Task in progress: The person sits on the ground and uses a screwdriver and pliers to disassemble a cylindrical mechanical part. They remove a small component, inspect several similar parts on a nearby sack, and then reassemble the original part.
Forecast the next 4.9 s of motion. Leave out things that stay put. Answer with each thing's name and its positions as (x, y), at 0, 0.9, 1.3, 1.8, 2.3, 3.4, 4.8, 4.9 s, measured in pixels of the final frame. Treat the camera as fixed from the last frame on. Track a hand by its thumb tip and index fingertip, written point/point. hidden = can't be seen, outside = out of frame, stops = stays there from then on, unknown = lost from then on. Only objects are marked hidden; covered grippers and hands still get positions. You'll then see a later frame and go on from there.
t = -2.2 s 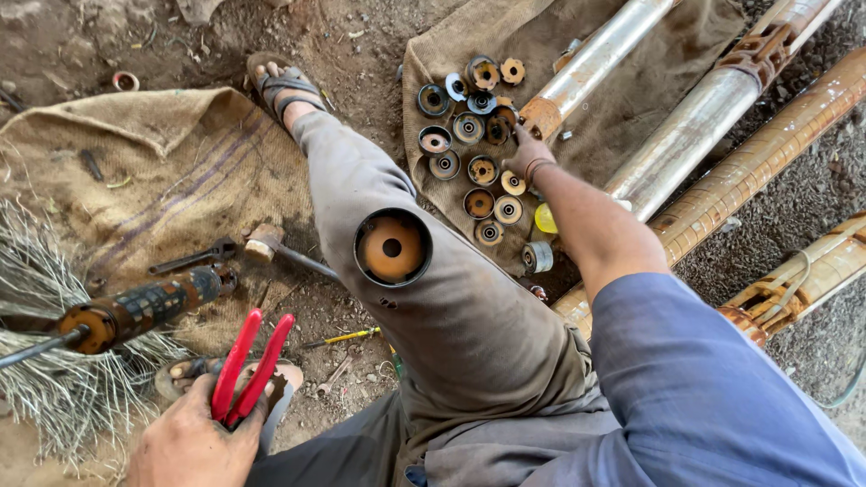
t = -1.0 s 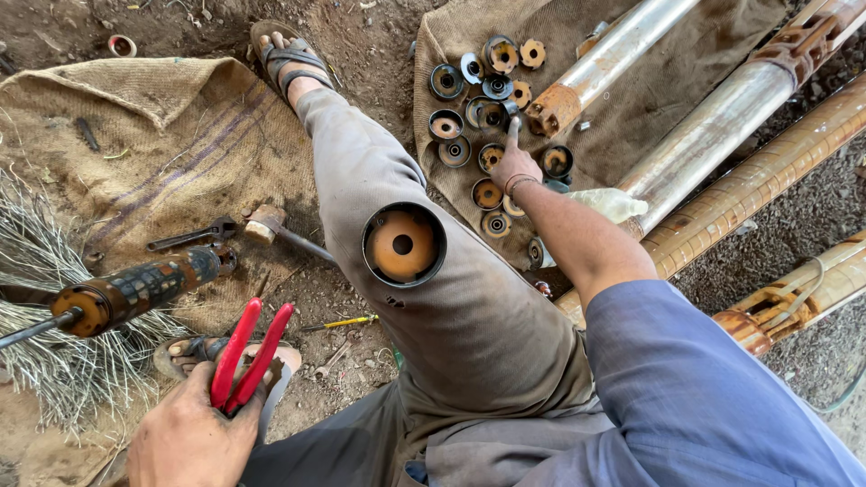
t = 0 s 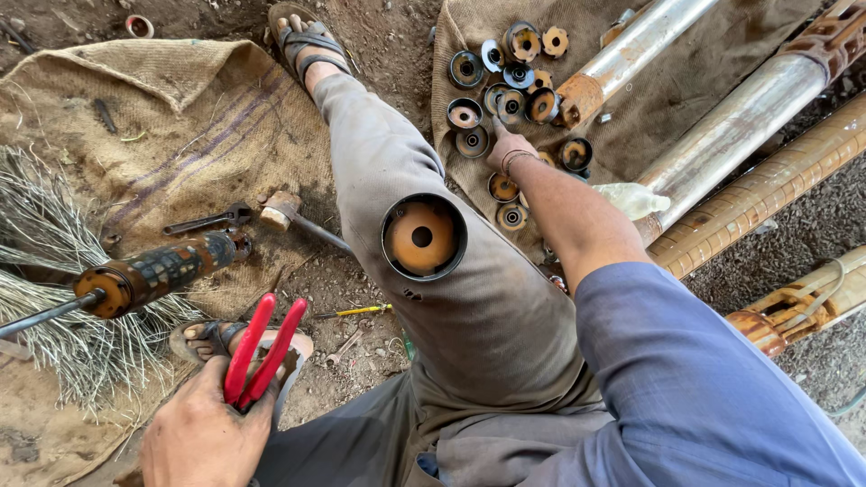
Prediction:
red-handled pliers: (257, 361) (258, 361) (261, 361) (264, 364) (265, 369) (251, 378) (258, 371) (259, 371)
small metal impeller disc: (464, 115) (464, 115) (464, 115) (468, 135) (471, 128) (488, 108) (495, 116) (494, 118)
right hand: (495, 157)/(499, 113) (482, 167)/(481, 124) (476, 165)/(479, 127) (468, 145)/(465, 119) (472, 134)/(466, 123) (477, 147)/(473, 104) (489, 156)/(498, 119) (489, 151)/(499, 130)

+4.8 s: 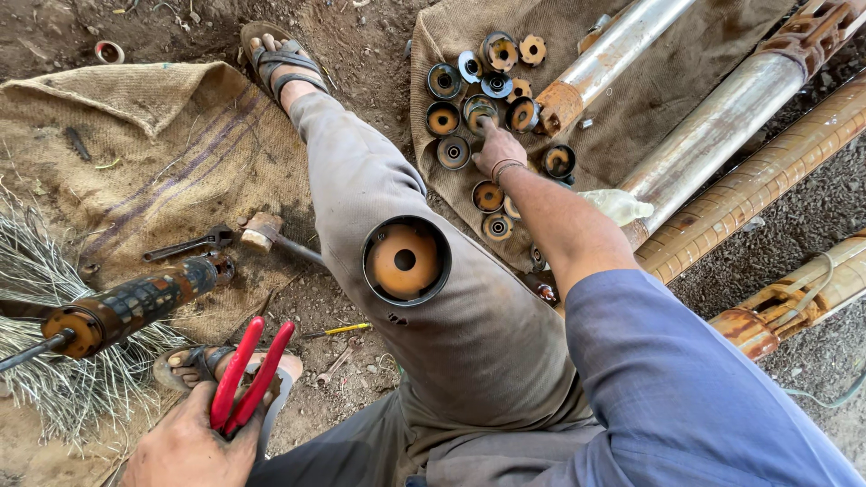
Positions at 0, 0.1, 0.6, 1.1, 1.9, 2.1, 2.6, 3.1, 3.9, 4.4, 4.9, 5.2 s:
red-handled pliers: (245, 387) (247, 387) (248, 387) (252, 386) (252, 390) (247, 392) (239, 399) (242, 393) (245, 373) (276, 349) (283, 373) (305, 368)
black cup with rusty disc: (406, 260) (406, 260) (406, 260) (406, 260) (406, 260) (406, 260) (406, 260) (406, 260) (406, 260) (406, 260) (404, 271) (501, 183)
small metal impeller disc: (480, 118) (479, 120) (479, 138) (473, 139) (473, 139) (473, 139) (473, 139) (473, 139) (473, 139) hidden hidden hidden
grey steel diffuser cup: (479, 110) (479, 110) (479, 110) (479, 110) (479, 110) (479, 110) (468, 86) (474, 83) (477, 77) hidden hidden hidden
left hand: (262, 416)/(230, 380) (262, 416)/(231, 382) (267, 415)/(234, 388) (269, 413)/(235, 392) (270, 406)/(239, 390) (266, 407)/(234, 397) (258, 410)/(218, 400) (264, 409)/(227, 396) (259, 404)/(223, 384) (277, 399)/(250, 388) (283, 422)/(258, 414) (291, 421)/(280, 407)
right hand: (475, 158)/(484, 120) (476, 153)/(485, 131) (477, 155)/(485, 144) (481, 180)/(487, 163) (477, 192)/(481, 177) (478, 139)/(482, 122) (468, 120)/(474, 80) (466, 109)/(483, 74) (477, 83)/(491, 95) (443, 262)/(424, 177) (420, 307)/(410, 229) (525, 166)/(597, 115)

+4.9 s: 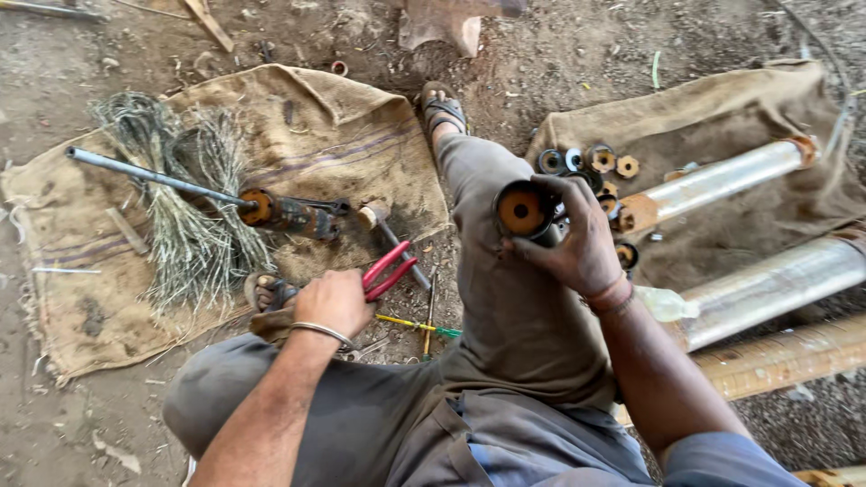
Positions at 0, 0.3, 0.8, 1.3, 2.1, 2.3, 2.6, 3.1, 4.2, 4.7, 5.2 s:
red-handled pliers: (384, 275) (402, 275) (429, 314) (415, 321) (422, 214) (395, 231) stops
black cup with rusty disc: (525, 211) (601, 197) hidden hidden hidden hidden hidden hidden hidden hidden hidden
yellow-shaft screwdriver with green handle: (413, 325) (413, 325) (413, 325) (413, 325) (413, 325) (413, 325) (388, 320) (398, 304) (337, 200) (340, 191) (337, 152)
dark-shaft screwdriver: hidden hidden (324, 306) (293, 288) (243, 260) (202, 236) (55, 285) hidden hidden (171, 170) (173, 172)
brown rag: (273, 325) (287, 316) (319, 318) (297, 342) (254, 312) (214, 281) (161, 255) (206, 312) (241, 241) (226, 247) (217, 244)
left hand: (370, 304)/(354, 292) (373, 308)/(369, 297) (398, 321)/(395, 313) (382, 352)/(373, 325) (246, 274)/(241, 274) (199, 252)/(212, 263) (63, 283)/(106, 297) (165, 285)/(174, 292) (197, 171)/(186, 160) (194, 182)/(191, 181) (196, 194)/(194, 194)
right hand: (518, 246)/(542, 186) (623, 189)/(681, 175) (406, 346)/(413, 316) (399, 364)/(403, 333) (414, 223)/(407, 236) (366, 280)/(372, 284) (404, 332)/(405, 327) (391, 300)/(393, 298) (321, 202)/(308, 196) (321, 197)/(311, 196) (320, 178)/(316, 176)

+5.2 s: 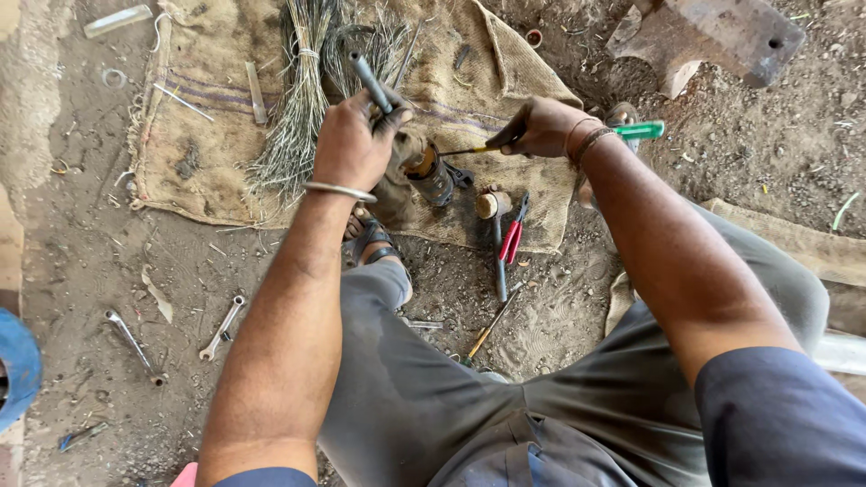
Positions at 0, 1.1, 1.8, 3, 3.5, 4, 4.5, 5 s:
yellow-shaft screwdriver with green handle: (548, 141) (520, 211) (498, 209) (501, 191) (501, 196) (497, 195) (521, 183) (531, 184)
dark-shaft screwdriver: (398, 81) hidden hidden (337, 195) (349, 194) (349, 190) (338, 169) (361, 160)
brown rag: (394, 176) (413, 169) (398, 173) (262, 231) (275, 229) (288, 227) (301, 225) hidden
rusty cylindrical pump assembly with shaft: (425, 169) (435, 158) (422, 149) (426, 164) stops
left hand: (405, 115)/(402, 113) (408, 111)/(407, 104) (410, 106)/(407, 102) (329, 207)/(333, 199) (334, 208)/(340, 199) (330, 208)/(340, 197) (331, 178)/(325, 174) (351, 164)/(350, 162)
right hand: (506, 153)/(500, 148) (488, 193)/(481, 186) (479, 190)/(469, 171) (479, 197)/(476, 181) (477, 200)/(474, 186) (472, 200)/(469, 185) (480, 181)/(467, 168) (488, 177)/(480, 161)

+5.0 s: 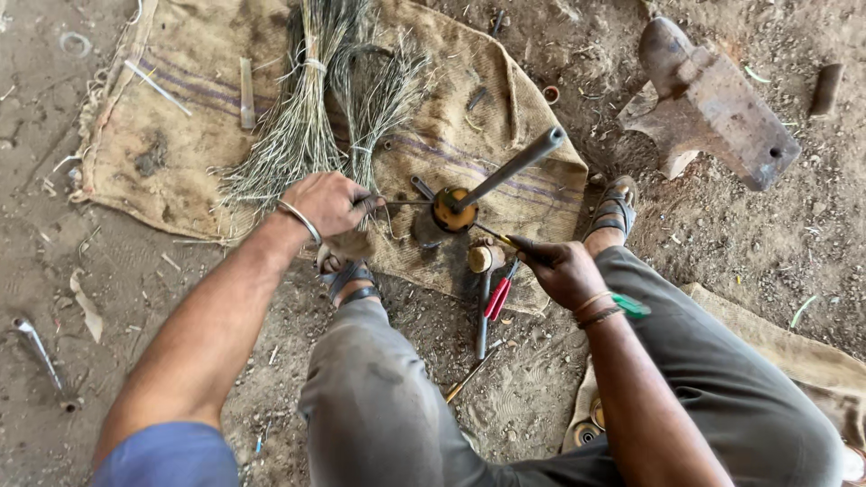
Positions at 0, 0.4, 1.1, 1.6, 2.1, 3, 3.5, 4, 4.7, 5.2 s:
yellow-shaft screwdriver with green handle: (552, 264) (528, 254) (548, 244) (545, 340) (565, 372) outside outside (570, 356) (528, 347) (495, 326)
dark-shaft screwdriver: (382, 202) (376, 190) (402, 224) (389, 263) (395, 276) (406, 303) (379, 290) (355, 278) (368, 274) (390, 273)
brown rag: hidden hidden hidden (289, 257) (266, 314) (291, 323) (332, 341) (271, 313) (276, 306) (388, 312)
rusty cylindrical pump assembly with shaft: (452, 211) (452, 211) (464, 223) (456, 275) (432, 267) stops
left hand: (372, 206)/(368, 200) (376, 205)/(368, 198) (402, 229)/(389, 235) (383, 276)/(379, 262) (365, 302)/(355, 295) (402, 313)/(382, 297) (365, 308)/(351, 301) (362, 292)/(350, 281) (369, 283)/(356, 274) (394, 277)/(384, 275)
right hand: (519, 254)/(512, 236) (502, 262)/(495, 245) (518, 228)/(520, 203) (501, 332)/(492, 320) (547, 364)/(553, 343) outside outside/(572, 475) (526, 335)/(516, 315) (494, 317)/(490, 307) (483, 312)/(483, 316)

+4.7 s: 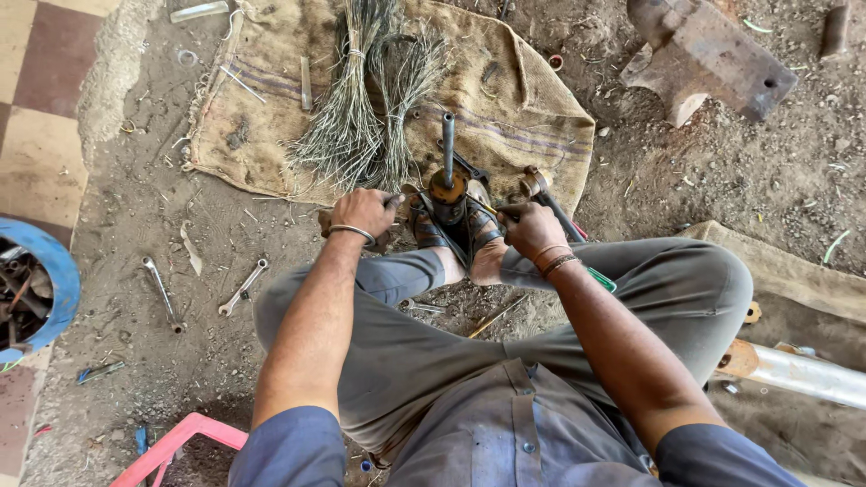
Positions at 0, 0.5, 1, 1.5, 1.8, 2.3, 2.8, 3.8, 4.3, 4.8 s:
yellow-shaft screwdriver with green handle: (533, 239) (506, 233) (507, 255) (486, 266) (484, 268) (488, 265) (481, 230) (482, 269) (489, 271) (493, 265)
dark-shaft screwdriver: (398, 198) (417, 206) (420, 205) (435, 223) (436, 230) (432, 232) (413, 209) (424, 236) (437, 243) (433, 232)
brown rag: (329, 223) (418, 241) (437, 256) (462, 282) (464, 280) (466, 281) (441, 257) (461, 288) (468, 290) (469, 286)
rusty cylindrical pump assembly with shaft: (448, 195) (448, 195) (448, 195) (450, 202) (445, 206) (441, 207) (443, 215) (436, 205) (441, 210) (440, 196)
left hand: (399, 202)/(389, 201) (421, 206)/(413, 211) (430, 201)/(419, 218) (443, 215)/(450, 227) (440, 218)/(444, 231) (438, 217)/(449, 229) (416, 202)/(418, 209) (426, 244)/(434, 248) (437, 239)/(448, 250) (444, 237)/(450, 247)
right hand: (501, 216)/(498, 211) (495, 220)/(496, 227) (506, 223)/(497, 229) (472, 228)/(473, 239) (472, 230)/(473, 244) (476, 221)/(474, 224) (460, 207)/(460, 203) (475, 249)/(470, 256) (482, 244)/(480, 258) (482, 247)/(479, 263)

